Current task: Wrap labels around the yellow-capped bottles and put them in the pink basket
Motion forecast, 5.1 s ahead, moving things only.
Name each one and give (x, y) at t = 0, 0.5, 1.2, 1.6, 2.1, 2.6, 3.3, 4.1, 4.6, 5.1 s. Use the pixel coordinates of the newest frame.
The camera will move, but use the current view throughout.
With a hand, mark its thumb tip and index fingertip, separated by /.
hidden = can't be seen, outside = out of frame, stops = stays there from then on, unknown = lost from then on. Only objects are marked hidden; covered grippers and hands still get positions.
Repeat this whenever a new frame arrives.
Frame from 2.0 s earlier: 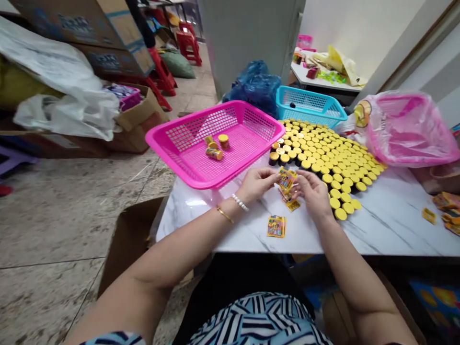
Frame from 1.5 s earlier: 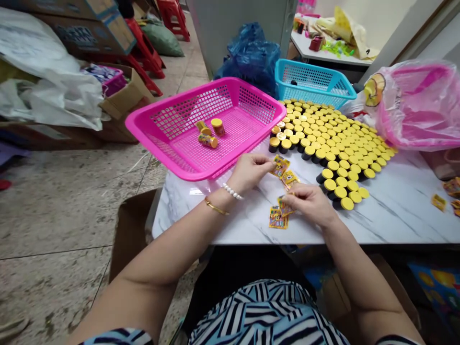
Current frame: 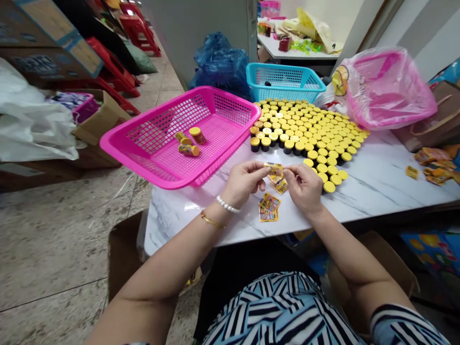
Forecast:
black bottle with yellow cap: (328, 188) (328, 194) (294, 176) (290, 178) (293, 178) (288, 177) (290, 174) (284, 184) (283, 183) (280, 184)
yellow printed label sleeve: (275, 171) (278, 177) (277, 172) (275, 175) (278, 176) (275, 175) (276, 173) (279, 184) stops
left hand: (275, 169)/(272, 171) (277, 174)/(274, 178) (274, 170)/(276, 169) (275, 170)/(276, 175) (277, 171)/(277, 177) (276, 171)/(275, 175) (274, 172)/(272, 173) (284, 188)/(286, 179) (282, 178)/(281, 177) (281, 175)/(280, 187)
right hand: (290, 175)/(289, 175) (324, 195)/(334, 189) (299, 179)/(300, 174) (295, 180)/(299, 175) (298, 178)/(300, 174) (297, 181)/(296, 174) (295, 175)/(297, 171) (291, 192)/(290, 181) (285, 190)/(287, 170) (287, 186)/(289, 183)

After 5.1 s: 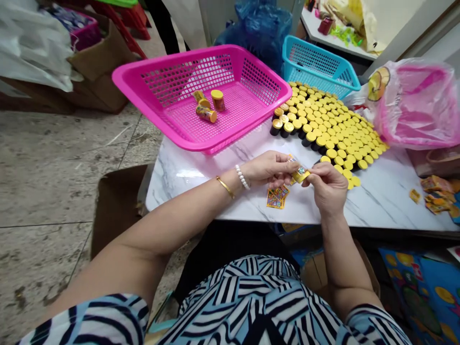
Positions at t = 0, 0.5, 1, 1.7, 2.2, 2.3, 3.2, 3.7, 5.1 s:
black bottle with yellow cap: (300, 173) (297, 170) (298, 165) (296, 170) (299, 171) (300, 171) (288, 173) (299, 166) (236, 112)
yellow printed label sleeve: (299, 173) (296, 170) (296, 164) (294, 169) (298, 171) (298, 171) (287, 172) (298, 165) (234, 112)
left hand: (307, 164)/(298, 177) (305, 161)/(296, 172) (305, 164)/(300, 160) (305, 165)/(297, 166) (304, 162)/(297, 164) (304, 165)/(299, 166) (305, 159)/(290, 174) (303, 152)/(296, 169) unknown
right hand: (307, 177)/(310, 174) (300, 177)/(305, 169) (298, 175)/(307, 165) (295, 177)/(303, 167) (299, 177)/(306, 165) (300, 179)/(306, 168) (295, 181)/(294, 177) (305, 177)/(313, 162) (245, 122)/(246, 91)

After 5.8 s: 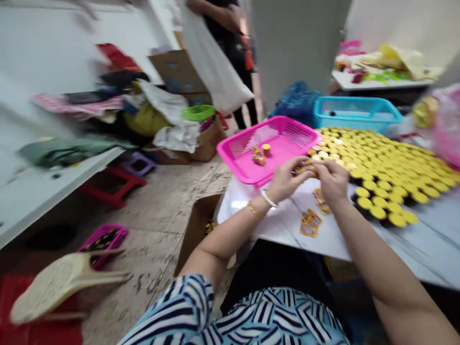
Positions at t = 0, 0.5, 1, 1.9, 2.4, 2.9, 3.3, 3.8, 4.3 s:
black bottle with yellow cap: (303, 168) (278, 150) (276, 152) (273, 156) stops
yellow printed label sleeve: (303, 168) (278, 150) (276, 153) (273, 157) stops
yellow printed label sleeve: (311, 220) (317, 219) (308, 212) (325, 203) (329, 206) (326, 200) (321, 190) (322, 190) (316, 182)
left hand: (315, 172)/(314, 161) (284, 147)/(282, 148) (310, 178)/(306, 176) (321, 194)/(317, 196) (328, 212)/(322, 201) (320, 199)/(317, 202) (312, 181)/(307, 188) (315, 182)/(311, 189) (318, 188)/(314, 185)
right hand: (316, 162)/(313, 164) (325, 211)/(322, 211) (322, 218)/(319, 220) (326, 197)/(331, 203) (338, 197)/(343, 204) (325, 194)/(325, 197) (318, 183)/(321, 191) (322, 179)/(323, 188) (320, 181)/(317, 184)

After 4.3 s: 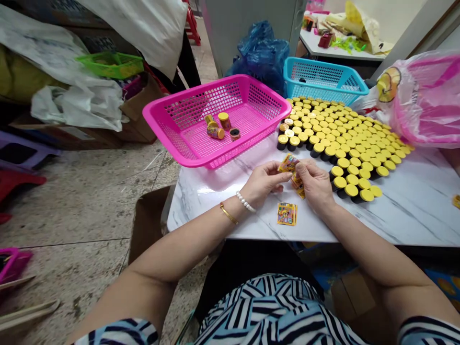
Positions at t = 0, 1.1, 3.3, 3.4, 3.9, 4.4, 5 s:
black bottle with yellow cap: hidden hidden hidden hidden (306, 179) (304, 175) (303, 170)
yellow printed label sleeve: (289, 166) (298, 175) (294, 184) (293, 179) (289, 174) (288, 172) (286, 169)
left hand: (293, 175)/(287, 170) (288, 164)/(284, 173) (289, 175)/(290, 177) (289, 175)/(289, 179) (287, 169)/(288, 171) (285, 167)/(284, 171) (281, 164)/(281, 167)

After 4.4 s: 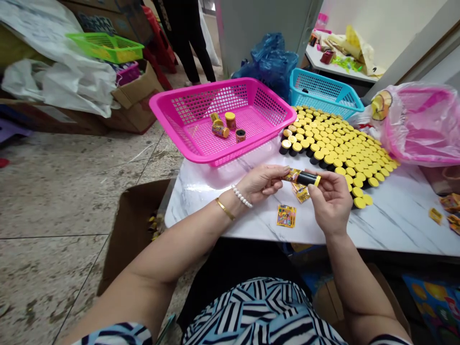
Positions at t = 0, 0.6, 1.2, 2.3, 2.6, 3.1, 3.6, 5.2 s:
black bottle with yellow cap: (308, 179) (307, 174) (304, 177) (282, 174) (285, 173) (286, 170) (285, 172) hidden
yellow printed label sleeve: (293, 175) (291, 172) (295, 175) (280, 173) (284, 172) (285, 169) (283, 171) hidden
right hand: (308, 184)/(316, 175) (318, 173)/(316, 172) (302, 184)/(313, 175) (288, 178)/(292, 169) (289, 178)/(294, 168) (288, 179)/(295, 171) (290, 175)/(293, 172) (347, 206)/(349, 203)

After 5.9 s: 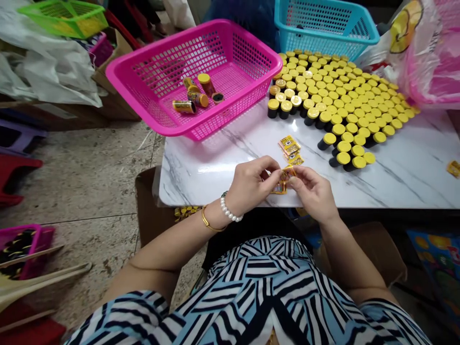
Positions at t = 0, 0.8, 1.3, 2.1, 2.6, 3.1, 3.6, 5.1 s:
black bottle with yellow cap: (341, 160) (341, 160) (341, 160) (314, 154) (308, 158) (301, 156) (283, 165) (282, 150)
yellow printed label sleeve: (283, 179) (289, 180) (285, 179) (290, 157) (291, 156) (287, 155) (281, 164) (279, 150)
left hand: (280, 170)/(279, 173) (286, 183)/(285, 181) (285, 186)/(281, 183) (288, 151)/(285, 156) (290, 150)/(286, 157) (294, 158)/(296, 146) (290, 168)/(292, 158) (282, 150)/(284, 145)
right hand: (291, 177)/(290, 170) (299, 177)/(295, 186) (288, 184)/(285, 186) (317, 161)/(321, 145) (303, 165)/(316, 152) (303, 165)/(312, 147) (290, 173)/(291, 157) (286, 153)/(287, 147)

